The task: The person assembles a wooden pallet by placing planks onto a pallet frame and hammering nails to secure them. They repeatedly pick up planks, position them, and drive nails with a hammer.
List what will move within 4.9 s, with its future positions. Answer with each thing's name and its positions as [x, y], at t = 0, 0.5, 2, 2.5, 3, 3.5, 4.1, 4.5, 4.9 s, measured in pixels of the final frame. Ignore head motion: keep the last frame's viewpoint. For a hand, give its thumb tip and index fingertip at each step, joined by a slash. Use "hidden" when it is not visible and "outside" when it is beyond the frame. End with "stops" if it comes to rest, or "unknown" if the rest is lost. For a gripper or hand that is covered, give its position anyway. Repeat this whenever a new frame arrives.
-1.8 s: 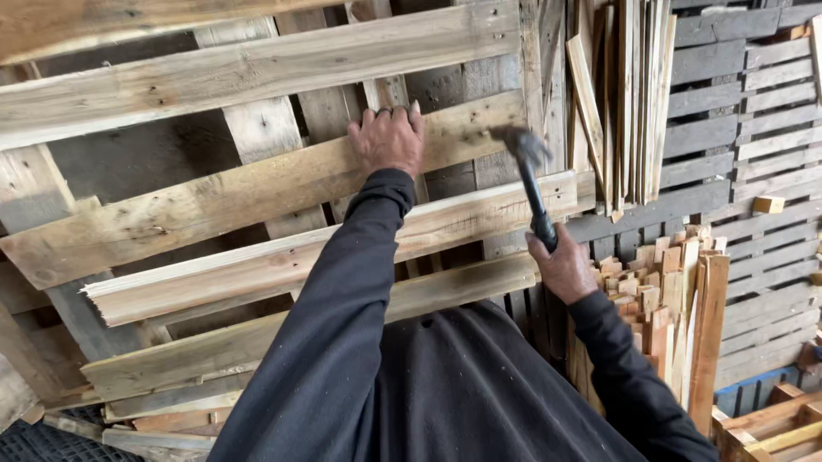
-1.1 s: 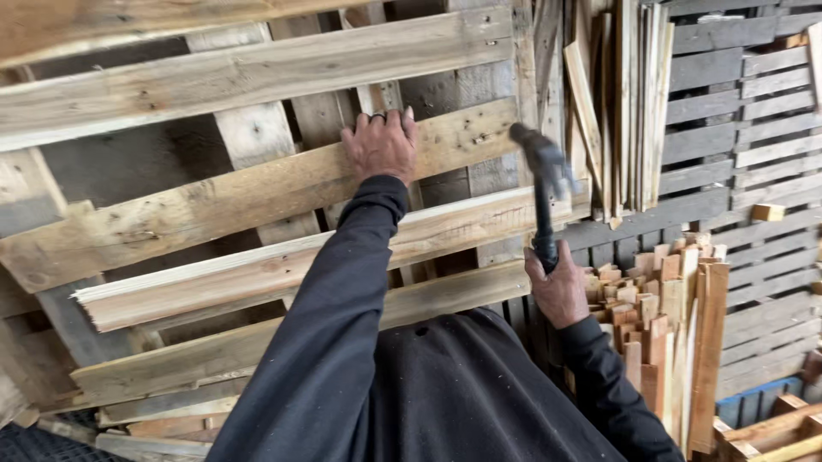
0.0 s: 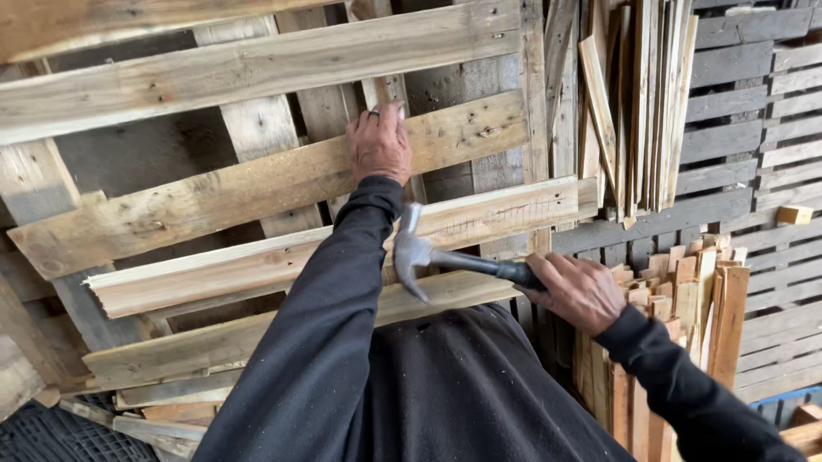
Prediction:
claw hammer with black grip: [462, 262] [724, 189] [392, 193] [423, 174] [316, 7] [324, 17] stops
weathered plank with many nail holes: [272, 184] [272, 184] [272, 184] [283, 174] [237, 165] [285, 162] [313, 160] [307, 155] [300, 149]
left hand: [401, 117]/[399, 102] [402, 120]/[399, 105] [118, 232]/[83, 217] [363, 183]/[375, 133] [356, 190]/[365, 160] [353, 151]/[356, 138] [367, 196]/[367, 128] [354, 192]/[358, 127] [380, 181]/[358, 110]
right hand: [533, 278]/[544, 254] [635, 236]/[610, 228] [404, 244]/[415, 255] [415, 239]/[426, 234] [405, 15]/outside [525, 150]/[537, 137] [520, 130]/[524, 125] [517, 131]/[512, 133] [520, 117]/[522, 110]

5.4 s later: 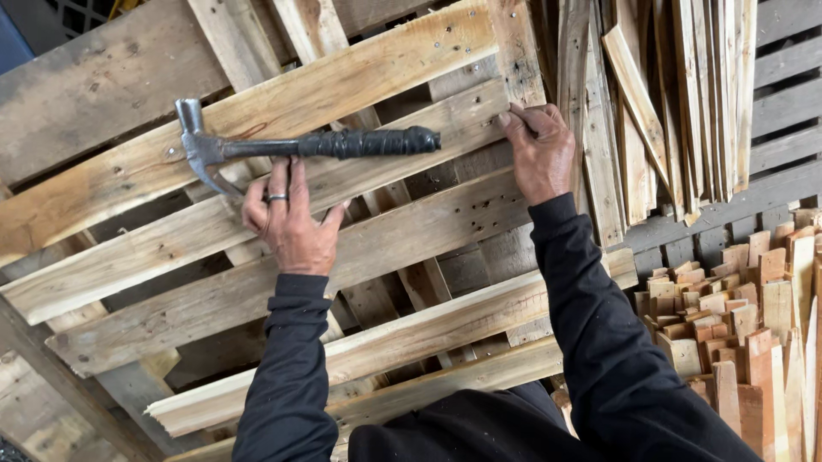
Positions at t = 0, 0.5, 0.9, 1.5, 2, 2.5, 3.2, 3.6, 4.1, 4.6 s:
pale yellowish plank: [263, 201] [262, 202] [256, 208] [222, 310] stops
bright pinkish-white plank: [379, 344] [379, 344] [379, 344] [380, 346] [368, 394] [344, 365] [352, 296] [343, 296] [317, 319] [322, 315]
narrow olive-tan plank: [392, 398] [392, 398] [392, 398] [392, 398] [392, 398] [392, 398] [392, 398] [392, 398] [392, 398] [394, 376]
left hand: [347, 208]/[300, 162] [364, 211]/[311, 167] [362, 205]/[317, 163] [401, 366]/[376, 312] [374, 404]/[356, 360] [364, 386]/[334, 338] [406, 286]/[399, 255] [390, 293]/[377, 260] [389, 313]/[368, 276] [418, 399]/[401, 355]
right hand: [501, 118]/[507, 113] [512, 123]/[514, 117] [519, 112]/[522, 107] [632, 256]/[647, 234] [620, 318]/[643, 294] [588, 280]/[593, 275] [555, 220]/[556, 221] [555, 221]/[557, 211] [550, 240]/[557, 226] [633, 284]/[629, 273]

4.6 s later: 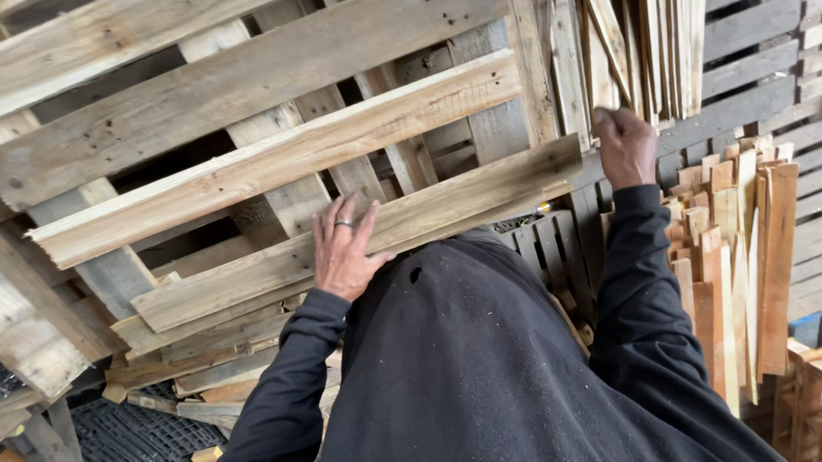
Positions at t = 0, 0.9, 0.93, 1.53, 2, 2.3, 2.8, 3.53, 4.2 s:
bright pinkish-white plank: [283, 157] [283, 157] [283, 157] [299, 155] [298, 148] stops
narrow olive-tan plank: [366, 231] [324, 213] [323, 212] [329, 209] [329, 209] [329, 209] [329, 209] [328, 202] [322, 205]
left hand: [391, 251]/[372, 196] [339, 236]/[314, 200] [339, 235]/[316, 200] [340, 179]/[320, 135] [335, 172]/[324, 121] [334, 175]/[323, 124] [405, 213]/[397, 173] [402, 201]/[384, 162] [349, 92]/[326, 29]
right hand: [594, 118]/[590, 111] [530, 135]/[529, 130] [530, 134]/[529, 129] [521, 98]/[525, 92] [513, 73]/[514, 71] [508, 74]/[509, 69] [532, 128]/[529, 127] [520, 136]/[519, 128] [495, 10]/[501, 8]

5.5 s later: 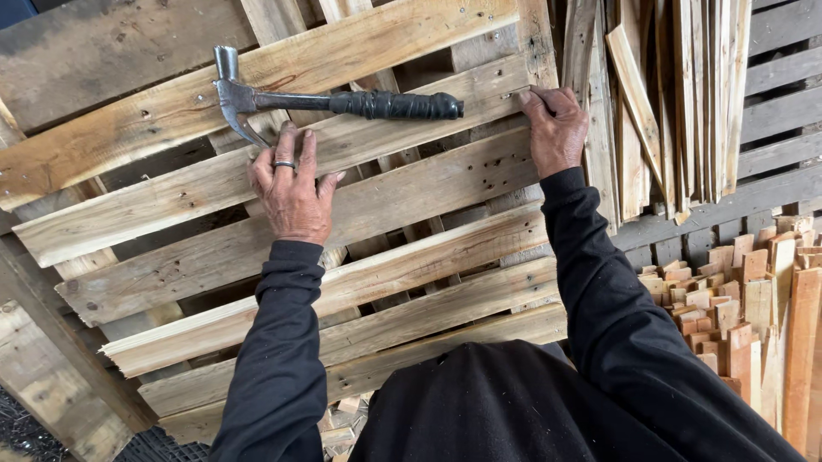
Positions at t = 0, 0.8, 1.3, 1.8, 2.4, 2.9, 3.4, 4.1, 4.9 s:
pale yellowish plank: [276, 162] [261, 148] stops
bright pinkish-white plank: [331, 290] [331, 290] [337, 276] [134, 335] stops
narrow olive-tan plank: [353, 335] [353, 335] [353, 335] [351, 321] [215, 318] stops
left hand: [342, 179]/[313, 134] [417, 260]/[410, 239] [453, 267]/[448, 224] [470, 312]/[463, 274] [470, 328]/[463, 299] [365, 443]/[366, 428] outside [373, 452]/[376, 427] [400, 404]/[403, 398]
right hand: [523, 95]/[527, 92] [569, 206]/[563, 207] [543, 217]/[543, 213] [547, 263]/[548, 251] [565, 275]/[572, 256] [590, 417]/[585, 405] [554, 422]/[550, 413] [545, 377]/[541, 371] [455, 291]/[453, 291]

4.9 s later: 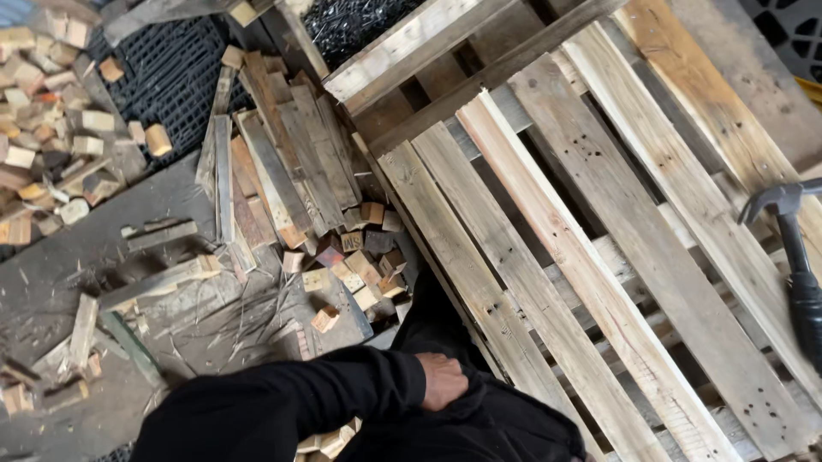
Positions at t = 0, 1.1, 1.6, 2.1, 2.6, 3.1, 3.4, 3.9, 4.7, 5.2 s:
handful of steel nails: hidden hidden hidden [353, 26] outside outside outside outside outside [488, 120]
left hand: [450, 400]/[448, 398] [341, 360]/[344, 363] [319, 54]/[314, 47] [309, 5]/outside outside outside outside outside outside [471, 83]/[497, 111]
right hand: [534, 407]/[526, 403] [404, 90]/[395, 80] [356, 47]/[345, 22] [366, 23]/[358, 18] outside outside [383, 10]/[385, 7] [383, 5]/outside outside [517, 140]/[520, 127]

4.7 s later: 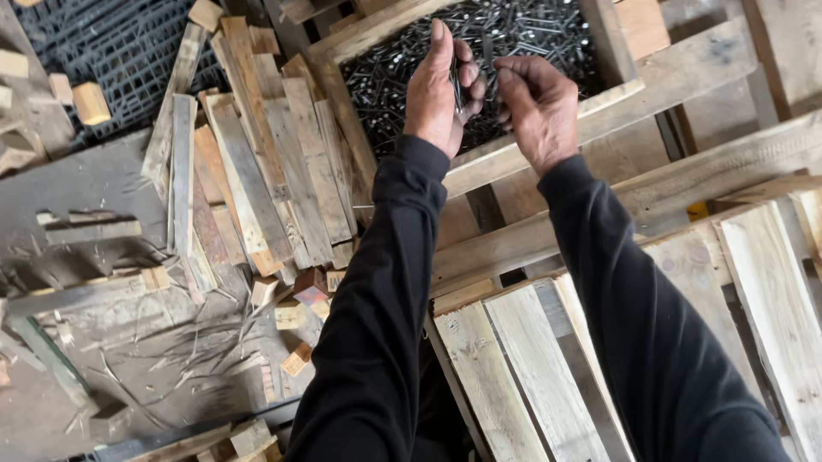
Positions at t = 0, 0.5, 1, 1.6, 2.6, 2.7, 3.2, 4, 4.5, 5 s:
handful of steel nails: [457, 85] [628, 351] outside outside outside outside outside outside outside outside
left hand: [428, 28]/[462, 60] [617, 295]/[642, 341] outside outside outside outside outside outside outside outside
right hand: [503, 76]/[495, 68] [658, 380]/[659, 352] outside outside outside outside outside outside outside outside

